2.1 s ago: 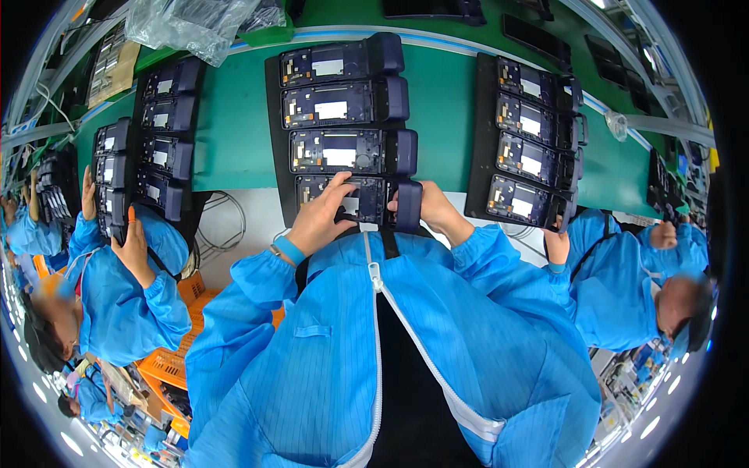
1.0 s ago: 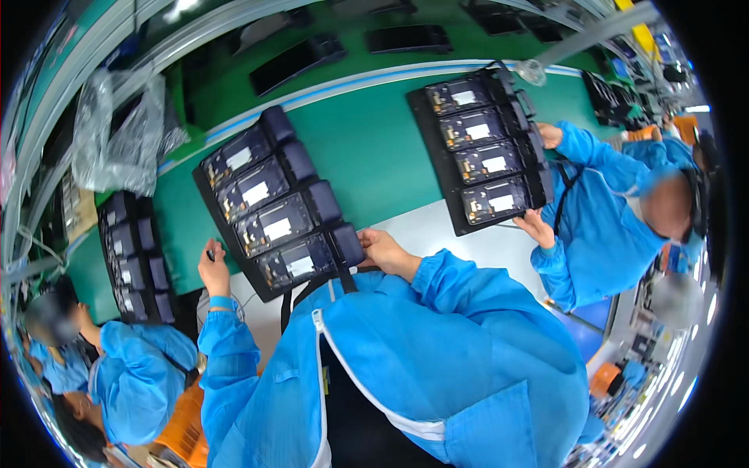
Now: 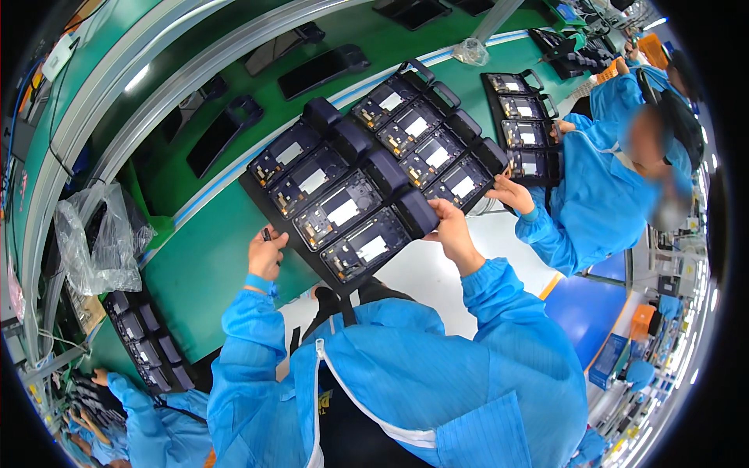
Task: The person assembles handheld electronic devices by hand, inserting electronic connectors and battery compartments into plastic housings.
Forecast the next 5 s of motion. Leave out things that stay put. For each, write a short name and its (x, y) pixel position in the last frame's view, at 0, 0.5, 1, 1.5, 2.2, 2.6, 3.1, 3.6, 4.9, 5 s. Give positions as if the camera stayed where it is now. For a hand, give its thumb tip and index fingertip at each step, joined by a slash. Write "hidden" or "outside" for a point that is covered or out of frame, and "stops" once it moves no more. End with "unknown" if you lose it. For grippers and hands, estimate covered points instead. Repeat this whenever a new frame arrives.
black tray of device housings: (334, 197) (399, 150) (419, 150) (399, 130) stops
dark purple device housing: (377, 242) (441, 207) (469, 189) hidden hidden hidden hidden hidden hidden hidden
black tray of device housings: (140, 342) (140, 342) (140, 342) (140, 342) (143, 340) (150, 349) (168, 358) (184, 355) (263, 258) (258, 259)
black tray of device housings: (167, 345) (167, 345) (167, 345) (167, 345) (165, 327) (175, 329) (197, 335) (227, 339) (331, 213) (326, 214)
dark purple device housing: hidden hidden hidden hidden (124, 286) (126, 297) (141, 307) (161, 298) (229, 191) (225, 191)
dark purple device housing: hidden hidden hidden hidden (145, 308) (150, 315) (166, 323) (185, 317) (259, 218) (257, 219)
dark purple device housing: hidden hidden hidden hidden (159, 337) (163, 347) (183, 355) (201, 352) (282, 260) (278, 260)
dark purple device housing: hidden hidden hidden hidden (180, 364) (175, 379) (194, 387) (208, 386) (289, 312) (284, 312)
small bunch of dark plastic strips: (268, 234) (333, 190) (369, 176) (231, 401) hidden hidden hidden hidden hidden hidden
left hand: (286, 234)/(276, 225) (350, 192)/(333, 180) (376, 183)/(366, 171) (222, 389)/(220, 384) (199, 374)/(195, 372) (211, 378)/(209, 377) (232, 382)/(228, 380) (249, 386)/(245, 382) (348, 306)/(349, 299) (344, 310)/(346, 302)
right hand: (432, 219)/(421, 205) (489, 190)/(481, 179) (515, 173)/(509, 163) (351, 215)/(344, 208) (218, 261)/(216, 261) (148, 257)/(154, 237) (148, 268)/(155, 266) (182, 266)/(182, 263) (227, 160)/(247, 151) (224, 168)/(241, 157)

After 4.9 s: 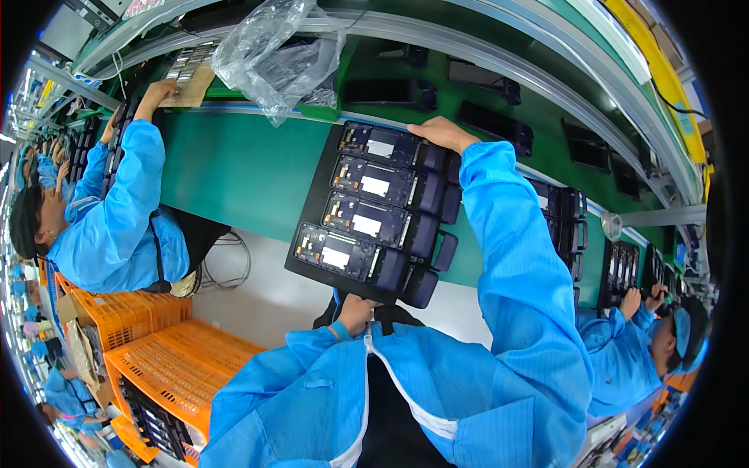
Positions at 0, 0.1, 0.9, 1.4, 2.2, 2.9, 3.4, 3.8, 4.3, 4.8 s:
black tray of device housings: (442, 228) (440, 226) (432, 214) stops
small bunch of dark plastic strips: hidden hidden (362, 196) (344, 171) hidden hidden hidden hidden hidden hidden
thin dark plastic strip: hidden hidden hidden (388, 168) (446, 149) hidden hidden hidden hidden hidden
left hand: (380, 298)/(385, 294) (374, 298)/(380, 294) (378, 207)/(392, 195) (369, 177)/(379, 178) (382, 163)/(387, 124) (393, 165)/(394, 118) (381, 159)/(383, 117) (386, 164)/(390, 122) (385, 162)/(388, 120) (386, 166)/(390, 130)
right hand: (412, 129)/(424, 138) (405, 131)/(416, 136) (380, 184)/(375, 179) (415, 158)/(411, 164) (447, 149)/(444, 153) (460, 151)/(454, 150) (429, 146)/(423, 141) (427, 157)/(419, 154) (411, 145)/(414, 146) (439, 156)/(432, 147)

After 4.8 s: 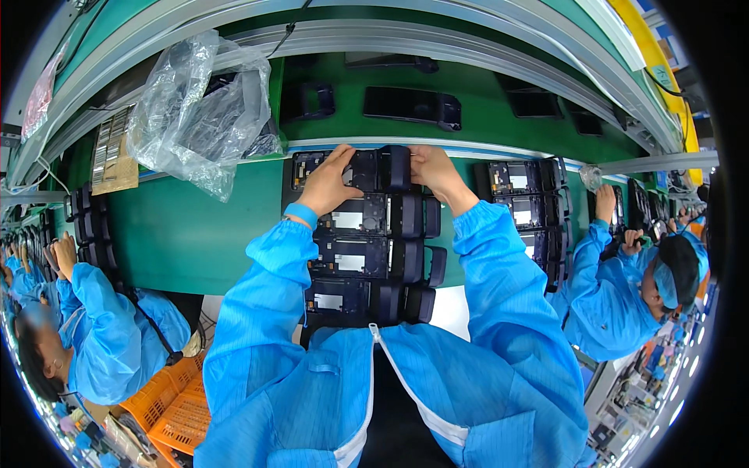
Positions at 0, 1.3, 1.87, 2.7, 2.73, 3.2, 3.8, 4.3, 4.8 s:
dark purple device housing: (363, 215) hidden (345, 208) (364, 208) (364, 208) (360, 205) (362, 210) (361, 212) (353, 210)
left hand: (357, 191)/(352, 149) (249, 258)/(247, 249) (334, 228)/(326, 192) (355, 231)/(364, 186) (356, 231)/(364, 185) (358, 230)/(362, 183) (357, 232)/(361, 186) (357, 231)/(363, 188) (358, 262)/(385, 225)
right hand: (411, 161)/(400, 153) (273, 263)/(264, 250) (410, 192)/(410, 190) (429, 196)/(429, 194) (426, 199)/(425, 196) (403, 211)/(393, 205) (384, 209)/(388, 206) (414, 201)/(411, 192) (371, 242)/(368, 231)

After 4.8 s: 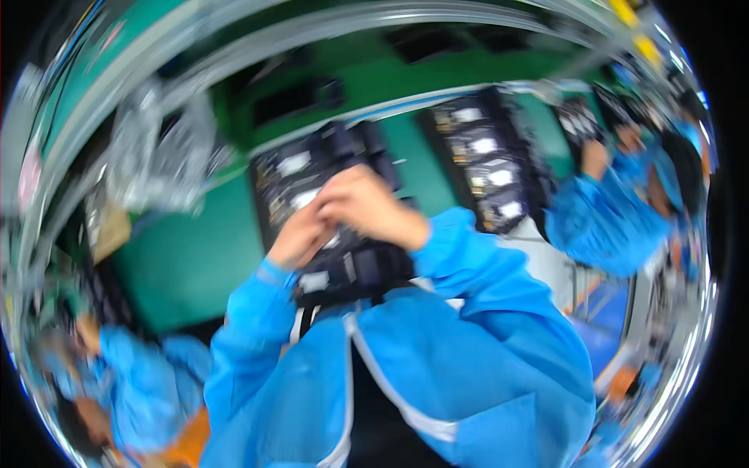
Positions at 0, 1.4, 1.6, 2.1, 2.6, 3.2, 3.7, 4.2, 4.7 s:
clear plastic parts bag: (161, 146) (161, 146) (161, 146) (161, 146) (161, 146) (161, 146) (161, 146) (161, 146) (190, 121)
thin dark plastic strip: hidden (349, 268) (364, 272) (385, 215) (389, 210) hidden hidden hidden hidden
left hand: (325, 233)/(339, 194) (332, 265)/(330, 258) (348, 271)/(352, 264) (344, 253)/(333, 210) (329, 249)/(330, 205) (331, 250)/(328, 205) (333, 250)/(331, 206) (315, 239)/(302, 208) (195, 234)/(187, 226)
right hand: (327, 209)/(321, 201) (340, 251)/(334, 257) (362, 253)/(354, 258) (384, 204)/(385, 205) (390, 196)/(388, 196) (363, 214)/(361, 212) (369, 211)/(368, 205) (228, 181)/(222, 176) (195, 131)/(194, 110)

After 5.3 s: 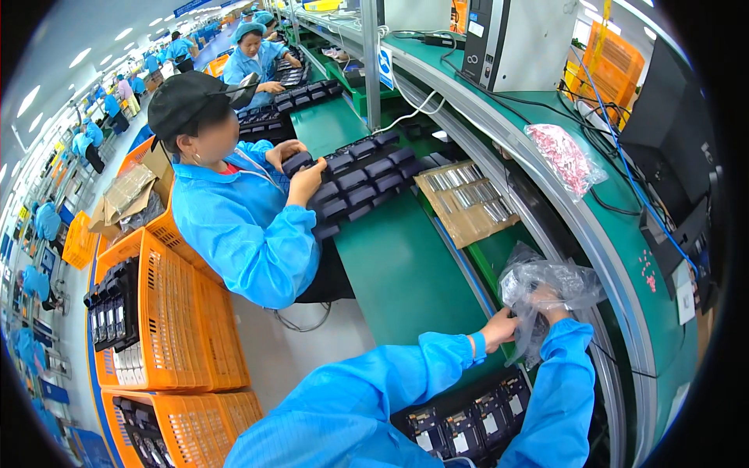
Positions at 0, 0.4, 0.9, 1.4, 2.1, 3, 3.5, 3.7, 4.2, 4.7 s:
bunch of dark plastic strips: hidden hidden hidden hidden hidden hidden (556, 345) (529, 393) (506, 429) (485, 453)
left hand: (522, 317)/(520, 310) (517, 318)/(520, 308) (517, 314)/(514, 308) (527, 320)/(531, 320) (517, 330)/(519, 327) (494, 335)/(496, 329) (487, 358)/(488, 361) (507, 361)/(518, 377) (509, 405)/(512, 417) outside/(464, 467)
right hand: (519, 294)/(534, 284) (518, 297)/(531, 284) (531, 301)/(530, 288) (529, 285)/(544, 272) (545, 272)/(550, 263) (575, 276)/(579, 277) (572, 329)/(567, 330) (540, 377)/(545, 375) (519, 416)/(514, 412) (497, 451)/(492, 438)

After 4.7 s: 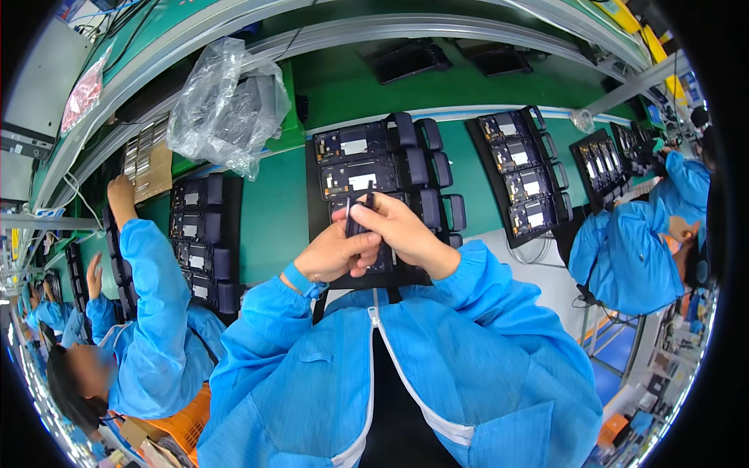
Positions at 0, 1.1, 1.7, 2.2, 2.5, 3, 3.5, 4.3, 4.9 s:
dark purple device housing: (415, 211) (415, 211) (415, 211) (415, 211) (415, 211) (415, 211) (415, 211) (415, 211) (377, 218)
bunch of dark plastic strips: (359, 218) (385, 236) (367, 260) (373, 273) (372, 276) (374, 280) (372, 278) (376, 280) hidden
thin dark plastic strip: hidden (428, 226) (468, 219) (427, 248) (426, 244) (426, 248) hidden hidden hidden
left hand: (379, 237)/(374, 244) (408, 250)/(402, 246) (391, 271)/(384, 271) (361, 268)/(366, 269) (359, 272)/(367, 268) (360, 271)/(363, 272) (360, 272)/(370, 270) (361, 275)/(370, 273) (307, 175)/(302, 172)
right hand: (357, 205)/(346, 203) (429, 216)/(425, 215) (473, 212)/(468, 214) (427, 247)/(427, 240) (427, 240)/(427, 234) (424, 251)/(422, 244) (409, 254)/(406, 250) (427, 269)/(426, 261) (408, 286)/(418, 268)

